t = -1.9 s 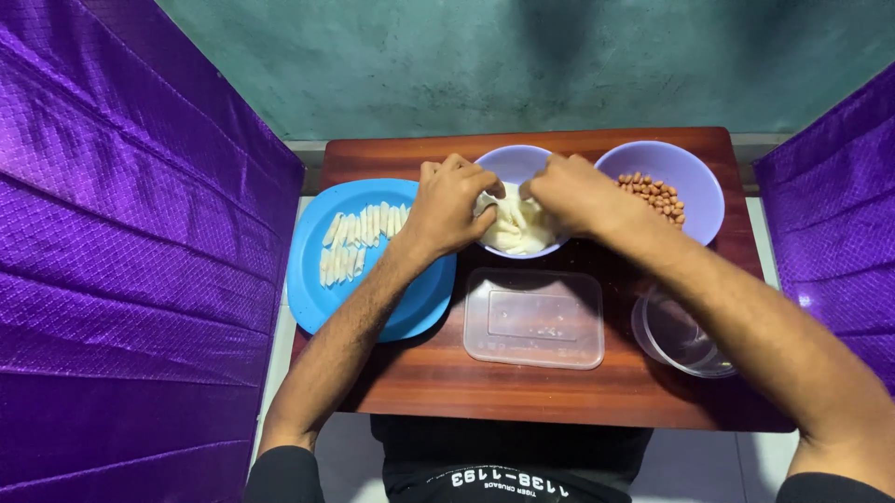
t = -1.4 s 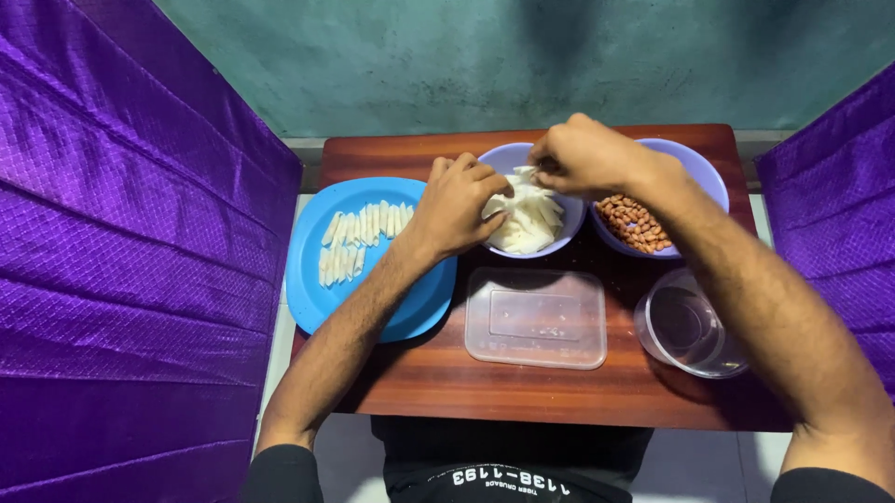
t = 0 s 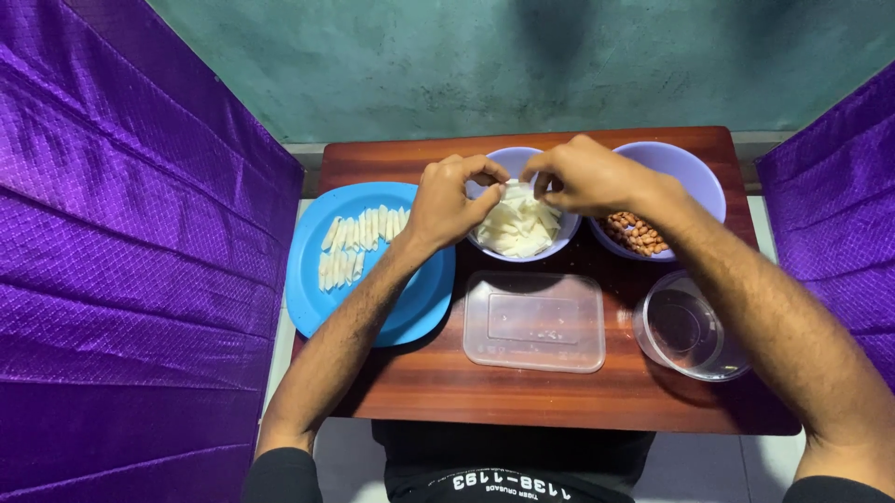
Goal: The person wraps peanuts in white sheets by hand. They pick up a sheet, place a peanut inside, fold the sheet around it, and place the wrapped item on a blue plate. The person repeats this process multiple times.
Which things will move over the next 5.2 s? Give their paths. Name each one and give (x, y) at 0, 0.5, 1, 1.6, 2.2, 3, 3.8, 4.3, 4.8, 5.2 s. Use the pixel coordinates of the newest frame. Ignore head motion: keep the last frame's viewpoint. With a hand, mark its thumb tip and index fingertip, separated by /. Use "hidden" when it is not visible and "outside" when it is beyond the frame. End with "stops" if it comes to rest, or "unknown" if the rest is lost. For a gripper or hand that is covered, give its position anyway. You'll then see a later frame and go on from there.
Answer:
thin white wrapper sheet: (517, 187) (504, 181) (509, 175) (513, 187) (515, 203) (515, 204) (518, 212) (514, 208) (500, 184) (506, 185)
left hand: (499, 189)/(506, 179) (504, 192)/(504, 156) (492, 180)/(497, 194) (514, 218)/(510, 229) (517, 239)/(517, 240) (517, 244)/(532, 243) (513, 212)/(517, 200) (509, 216)/(504, 172) (498, 189)/(488, 173) (494, 191)/(483, 173)
right hand: (547, 199)/(530, 190) (519, 180)/(515, 194) (521, 166)/(514, 178) (527, 172)/(523, 187) (516, 178)/(512, 189) (515, 187)/(508, 179) (520, 216)/(501, 186) (524, 221)/(503, 181) (511, 214)/(502, 188) (523, 196)/(524, 194)

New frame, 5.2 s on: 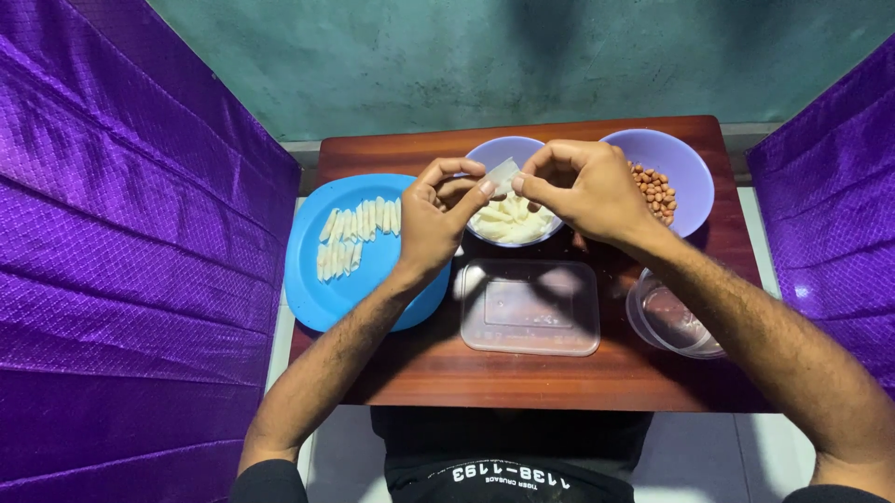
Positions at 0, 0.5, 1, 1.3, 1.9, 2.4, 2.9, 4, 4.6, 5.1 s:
thin white wrapper sheet: (502, 176) (509, 177) (513, 177) (518, 174) (512, 188) (525, 249) (534, 285) (524, 306) stops
left hand: (491, 182)/(479, 165) (489, 188)/(497, 173) (496, 184)/(503, 163) (504, 187)/(504, 161) (497, 191)/(497, 168) (510, 249)/(508, 206) (523, 279)/(528, 271) (512, 290)/(516, 241) (509, 315)/(517, 310) (516, 317)/(514, 317)
right hand: (519, 187)/(520, 184) (521, 182)/(518, 184) (522, 190)/(517, 178) (519, 197)/(510, 191) (521, 212)/(512, 196) (542, 257)/(539, 238) (551, 261)/(539, 241) (549, 315)/(538, 293) (540, 286)/(530, 265) (537, 289)/(524, 266)

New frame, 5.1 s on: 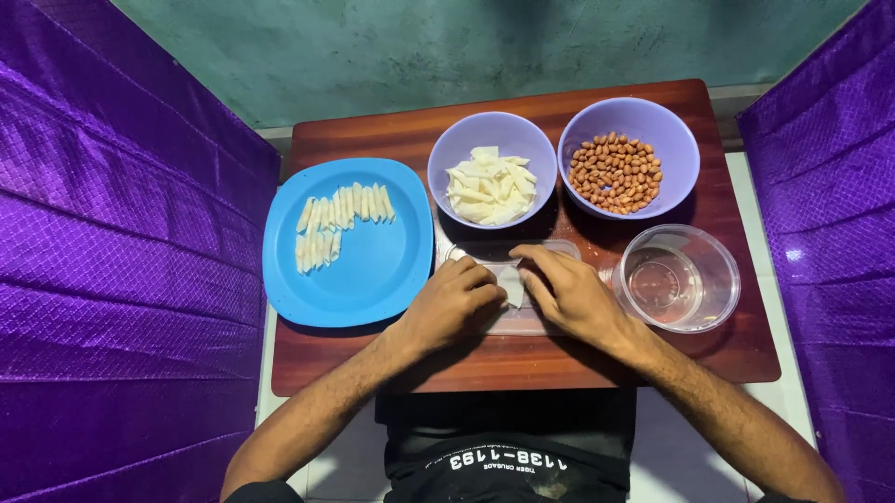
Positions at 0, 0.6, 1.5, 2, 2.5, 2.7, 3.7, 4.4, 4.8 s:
right hand: (521, 271)/(507, 248) (521, 284)/(512, 275) (517, 294)/(509, 286) (510, 289)/(503, 275) (512, 292)/(510, 284) (513, 288)/(513, 280) (513, 291)/(508, 283) (512, 295)/(506, 292) (518, 297)/(508, 290)

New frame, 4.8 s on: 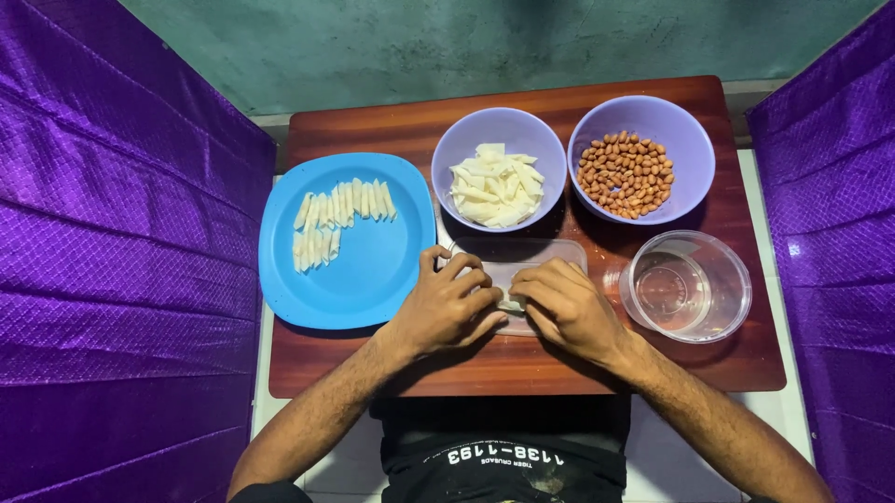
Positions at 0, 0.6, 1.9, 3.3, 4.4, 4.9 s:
left hand: (505, 308)/(496, 299) (493, 305)/(487, 299) (500, 295)/(502, 291) (587, 208)/(590, 182) (606, 163)/(624, 144) (631, 154)/(636, 128)
right hand: (522, 299)/(512, 291) (514, 307)/(523, 304) (518, 298)/(532, 301) (635, 167)/(627, 155) (650, 150)/(641, 150) (646, 152)/(641, 162)

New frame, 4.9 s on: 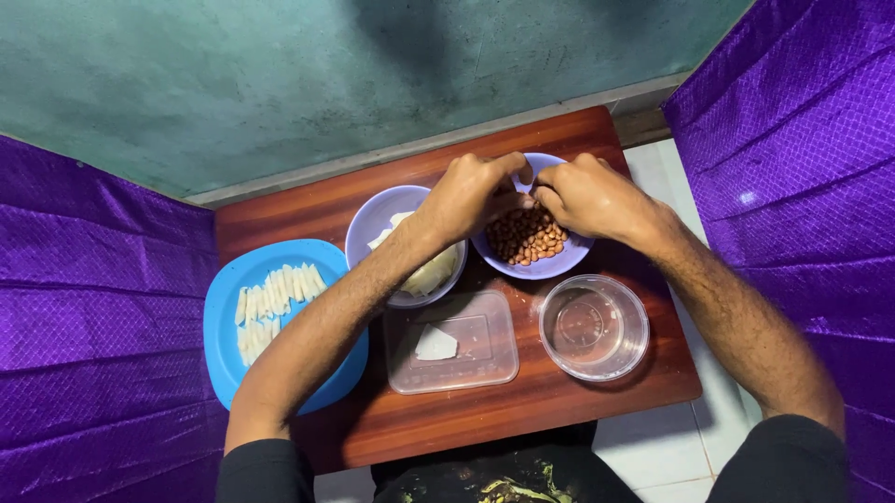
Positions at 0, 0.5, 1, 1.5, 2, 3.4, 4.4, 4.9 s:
left hand: (527, 203)/(526, 179) (504, 197)/(507, 184) (494, 204)/(500, 192) (512, 225)/(513, 204) (520, 205)/(520, 210) (502, 204)/(506, 202) (497, 223)/(490, 219) (432, 378)/(435, 364)
right hand: (543, 195)/(544, 201) (531, 201)/(530, 196) (529, 211)/(528, 202) (557, 203)/(555, 205) (559, 209)/(553, 204) (548, 222)/(543, 215) (535, 235)/(523, 220) (452, 364)/(446, 361)

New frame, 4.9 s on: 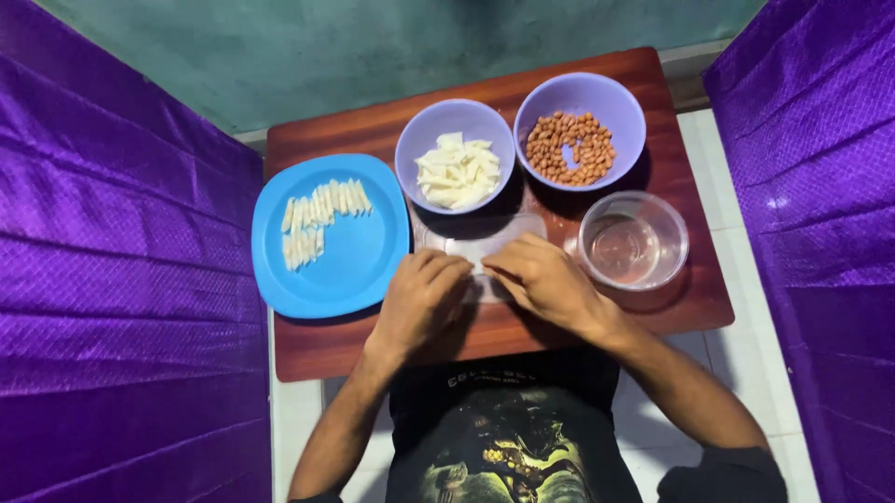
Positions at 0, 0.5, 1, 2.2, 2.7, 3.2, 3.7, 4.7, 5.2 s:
right hand: (489, 272)/(483, 268) (476, 272)/(474, 268) (480, 277)/(479, 272) (479, 270)/(482, 270) (479, 270)/(477, 266) (478, 269)/(476, 266) (476, 266)/(475, 267) stops

